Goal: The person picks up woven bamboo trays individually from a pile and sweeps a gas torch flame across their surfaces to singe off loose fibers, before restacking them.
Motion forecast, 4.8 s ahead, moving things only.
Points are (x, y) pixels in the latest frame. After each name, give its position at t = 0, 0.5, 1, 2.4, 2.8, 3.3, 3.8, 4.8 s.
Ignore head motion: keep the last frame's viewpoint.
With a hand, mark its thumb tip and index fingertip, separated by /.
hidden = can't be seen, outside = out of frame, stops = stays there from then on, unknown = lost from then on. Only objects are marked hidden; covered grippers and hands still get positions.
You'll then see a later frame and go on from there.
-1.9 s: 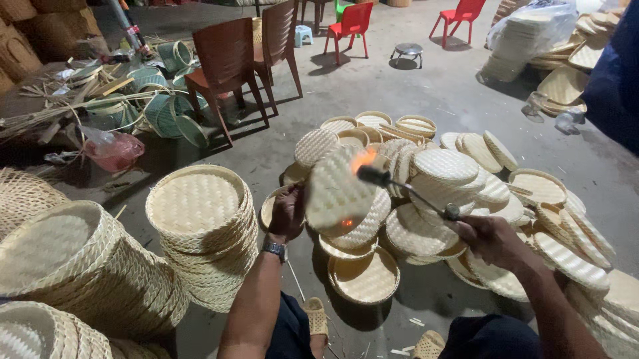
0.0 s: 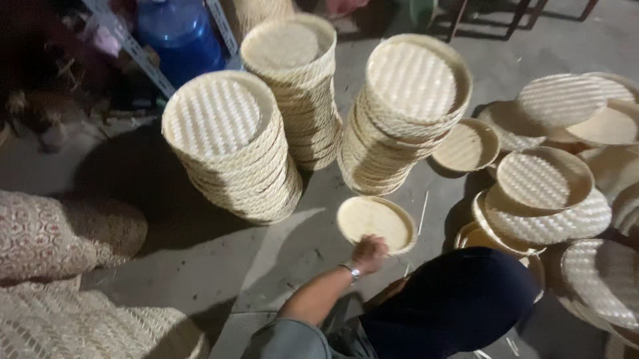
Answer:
round woven bamboo tray: (376, 224) (331, 212) stops
round woven bamboo tray: (489, 245) (489, 245) (489, 245) (511, 321) (605, 230) (628, 204) (619, 203) (601, 236)
left hand: (382, 250)/(384, 254) (336, 243)/(337, 246) (423, 215)/(424, 195) (504, 332)/(497, 327) (546, 254)/(529, 237) (550, 223)/(539, 221) (544, 201)/(531, 204) (554, 201)/(551, 195)

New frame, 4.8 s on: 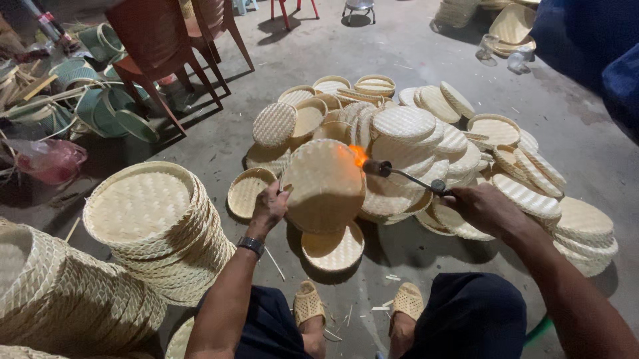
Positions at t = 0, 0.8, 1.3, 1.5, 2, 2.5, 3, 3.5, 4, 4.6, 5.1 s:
gas torch: (409, 177) (409, 168) (401, 195) (394, 194) (403, 187) (419, 136) (423, 135) (381, 161) (354, 218) (363, 218) (379, 206)
round woven bamboo tray: (323, 185) (341, 190) (326, 170) (325, 170) (323, 175) (361, 194) (396, 214) (384, 251) (297, 187) (278, 180) (291, 179)
left hand: (289, 189)/(288, 186) (309, 194)/(309, 194) (307, 200)/(310, 198) (311, 204)/(312, 208) (312, 214)/(311, 211) (344, 236)/(344, 227) (358, 242)/(342, 223) (329, 223)/(337, 218) (277, 218)/(276, 214) (262, 221)/(259, 214) (257, 204)/(260, 203)
right hand: (445, 201)/(443, 197) (436, 192)/(441, 195) (437, 221)/(439, 224) (428, 225)/(426, 222) (435, 221)/(434, 218) (434, 194)/(440, 184) (444, 198)/(442, 189) (416, 204)/(414, 196) (392, 247)/(395, 242) (399, 241)/(404, 240) (416, 231)/(414, 228)

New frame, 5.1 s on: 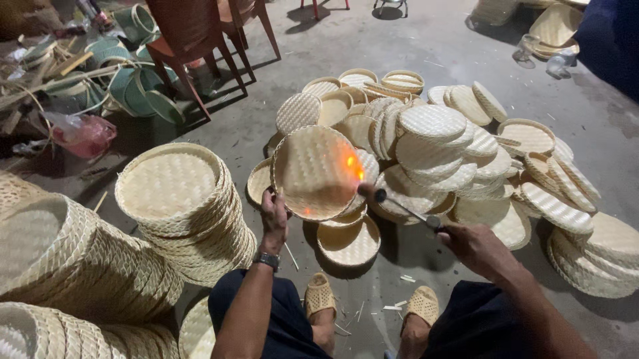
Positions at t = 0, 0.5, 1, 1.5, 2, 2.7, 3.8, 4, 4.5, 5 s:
gas torch: (404, 207) (415, 204) (422, 198) (412, 195) (434, 207) (413, 193) (394, 199) (398, 201) (410, 178) (382, 212)
round woven bamboo tray: (316, 173) (327, 173) (330, 183) (339, 192) (333, 195) (342, 208) (347, 184) (341, 178) (336, 177) (335, 166)
left hand: (280, 195)/(283, 193) (286, 172)/(290, 164) (297, 165)/(300, 154) (322, 171)/(326, 161) (319, 174)/(330, 160) (320, 198)/(323, 196) (312, 192)/(317, 187) (305, 190)/(308, 180) (292, 192)/(297, 185) (300, 189)/(303, 179)
right hand: (442, 236)/(439, 233) (451, 234)/(446, 229) (456, 228)/(451, 222) (455, 228)/(448, 219) (479, 246)/(472, 241) (447, 223)/(442, 222) (434, 235)/(426, 225) (437, 235)/(430, 225) (443, 213)/(437, 205) (429, 239)/(425, 234)

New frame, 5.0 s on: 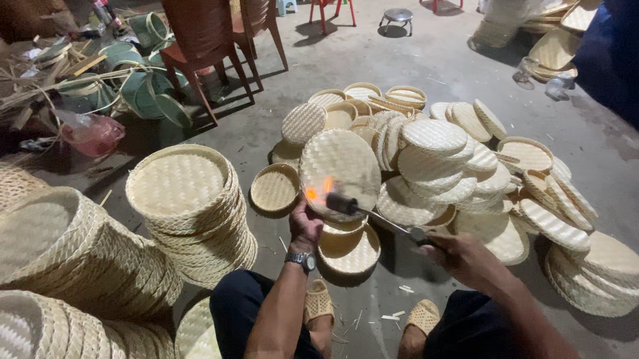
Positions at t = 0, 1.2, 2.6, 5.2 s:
gas torch: (384, 220) (409, 220) (420, 188) hidden
round woven bamboo tray: (339, 175) (315, 162) (344, 181) (214, 323)
left hand: (304, 196)/(307, 186) (275, 189)/(279, 176) (305, 187)/(313, 195) (231, 333)/(219, 339)
right hand: (429, 248)/(425, 243) (453, 251)/(449, 244) (464, 218)/(455, 212) unknown

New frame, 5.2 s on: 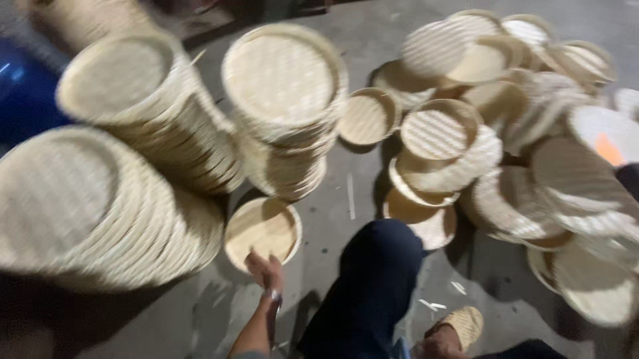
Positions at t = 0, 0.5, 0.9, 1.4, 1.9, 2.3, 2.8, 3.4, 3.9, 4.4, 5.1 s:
gas torch: hidden outside outside outside (598, 192) (548, 186) (541, 208) (578, 203) (597, 201) (626, 186) (561, 160)
round woven bamboo tray: (419, 190) (419, 190) (421, 195) (412, 201) (409, 134) (439, 64) (454, 74) (463, 93) (465, 107) (478, 129) (492, 138)
left hand: (274, 248)/(262, 247) (401, 190)/(390, 181) (412, 184)/(393, 192) (407, 204)/(405, 203) (380, 155)/(376, 144) (408, 115)/(398, 102) (414, 124)/(408, 113) (408, 120)/(403, 115) (407, 124)/(410, 114) (425, 126)/(423, 126) (437, 134)/(439, 127)

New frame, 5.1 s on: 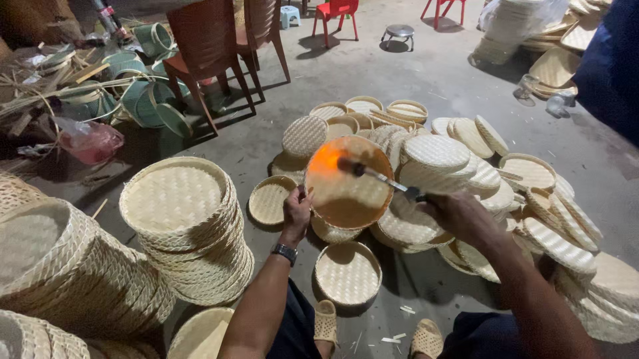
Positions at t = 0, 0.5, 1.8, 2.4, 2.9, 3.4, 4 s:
gas torch: (384, 179) (380, 202) (412, 168) (469, 147) (481, 138) (421, 168) (399, 203)
round woven bamboo tray: (348, 182) (341, 167) (351, 177) (361, 171) (413, 208) (407, 255) (365, 203)
left hand: (313, 192)/(313, 188) (307, 187)/(305, 184) (316, 196)/(312, 194) (343, 218)/(343, 208) (402, 273)/(407, 264) (387, 212)/(387, 196) (323, 189)/(329, 187)
right hand: (425, 207)/(425, 207) (424, 232)/(422, 227) (446, 208)/(447, 197) (472, 210)/(477, 213) (478, 205)/(483, 201) (447, 228)/(450, 216) (445, 243)/(440, 234)

